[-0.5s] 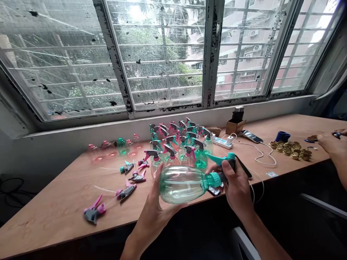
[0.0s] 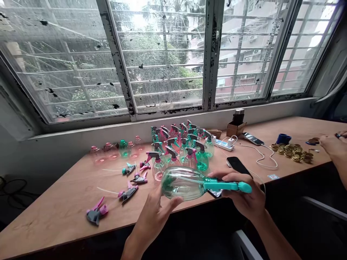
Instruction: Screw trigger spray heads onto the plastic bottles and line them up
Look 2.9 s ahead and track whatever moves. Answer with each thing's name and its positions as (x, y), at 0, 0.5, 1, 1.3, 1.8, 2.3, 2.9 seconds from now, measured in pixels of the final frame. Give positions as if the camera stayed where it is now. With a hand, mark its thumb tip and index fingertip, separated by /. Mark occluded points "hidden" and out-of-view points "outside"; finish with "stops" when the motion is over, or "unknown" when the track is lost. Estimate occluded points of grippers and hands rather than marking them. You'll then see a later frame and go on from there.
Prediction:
green plastic bottle: (183, 183) (178, 176) (177, 173) (178, 173) (179, 187) (205, 201) (224, 156)
teal and grey spray head: (227, 186) (218, 168) (213, 171) (209, 171) (214, 168) (240, 191) (229, 141)
left hand: (182, 193)/(179, 176) (176, 189)/(157, 163) (171, 191)/(158, 170) (163, 189)/(159, 178) (177, 204)/(161, 167) (190, 186)/(191, 185) (190, 179)/(188, 181)
right hand: (218, 187)/(223, 182) (205, 179)/(205, 167) (207, 173)/(203, 176) (204, 171)/(203, 179) (206, 170)/(205, 176) (227, 193)/(225, 195) (222, 147)/(232, 152)

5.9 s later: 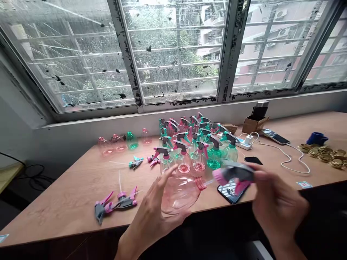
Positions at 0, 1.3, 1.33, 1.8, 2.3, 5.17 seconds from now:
pink plastic bottle: (179, 194) (181, 179) (178, 182) (175, 194) (178, 207) (171, 188)
pink and grey spray head: (234, 176) (215, 202) (214, 200) (207, 200) (210, 210) (171, 168)
pink and grey spray head: (102, 209) (102, 209) (102, 209) (102, 209) (102, 209) (87, 194)
left hand: (184, 207)/(174, 171) (175, 205)/(164, 174) (171, 205)/(161, 174) (162, 211)/(152, 163) (170, 217)/(172, 189) unknown
right hand: (250, 175)/(240, 166) (205, 178)/(201, 189) (204, 184)/(202, 189) (200, 195)/(198, 193) (198, 205)/(199, 206) (110, 207)/(97, 192)

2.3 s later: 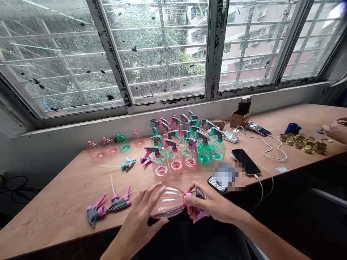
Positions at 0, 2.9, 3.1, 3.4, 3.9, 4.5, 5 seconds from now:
pink plastic bottle: (167, 202) (164, 183) stops
pink and grey spray head: (196, 201) (162, 166) stops
pink plastic bottle: (138, 138) hidden outside (131, 249) hidden (160, 194) hidden
pink and grey spray head: (95, 213) (74, 197) (196, 155) (214, 159) (210, 160) (215, 176) (202, 166)
right hand: (186, 197)/(188, 199) (99, 209)/(85, 195) (192, 179)/(205, 157) (224, 175)/(239, 155) (213, 173)/(214, 154) (201, 184)/(201, 173) (196, 172)/(193, 169)

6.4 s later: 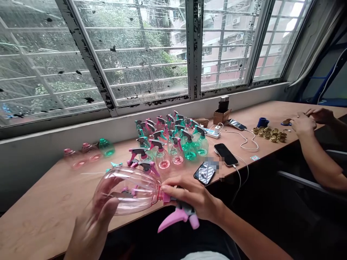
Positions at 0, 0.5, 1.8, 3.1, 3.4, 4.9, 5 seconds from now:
pink plastic bottle: (134, 187) (131, 197) (190, 203) (176, 170) stops
pink and grey spray head: (179, 211) (187, 195) (183, 186) (174, 157) stops
pink plastic bottle: (91, 152) (91, 152) (91, 152) (91, 152) (92, 149) (140, 196) (143, 198)
pink and grey spray head: (129, 192) (129, 192) (129, 192) (124, 194) (123, 199) (238, 167) (213, 177)
right hand: (170, 207)/(161, 195) (169, 204)/(168, 187) (201, 194)/(196, 180) (112, 220)/(117, 197) (113, 217)/(116, 199) (228, 170)/(223, 164) (205, 181)/(202, 170)

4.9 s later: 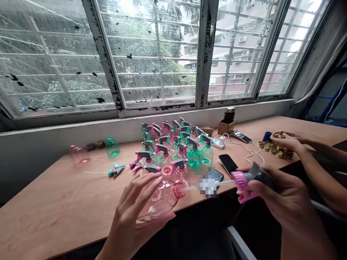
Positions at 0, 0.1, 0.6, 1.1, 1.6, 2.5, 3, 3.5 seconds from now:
pink plastic bottle: (158, 200) (161, 203) hidden (166, 202) hidden (230, 177) (229, 162) (224, 171)
pink and grey spray head: (251, 181) (225, 189) (208, 206) (205, 209) (208, 209) (262, 184) (246, 161) (232, 159)
smartphone with lit screen: (211, 180) (211, 180) (211, 180) (211, 180) (211, 180) (211, 180) (214, 178) (209, 204)
left hand: (168, 209)/(163, 180) (171, 211)/(169, 181) (158, 217)/(133, 178) (155, 208)/(140, 182) (132, 217)/(109, 182) (213, 198)/(199, 176) (219, 190)/(208, 170) (207, 223)/(200, 189)
right hand: (241, 183)/(234, 176) (217, 192)/(213, 180) (193, 212)/(189, 197) (193, 183)/(191, 197) (194, 199)/(192, 196) (251, 181)/(249, 182) (238, 159)/(241, 162) (224, 159)/(227, 159)

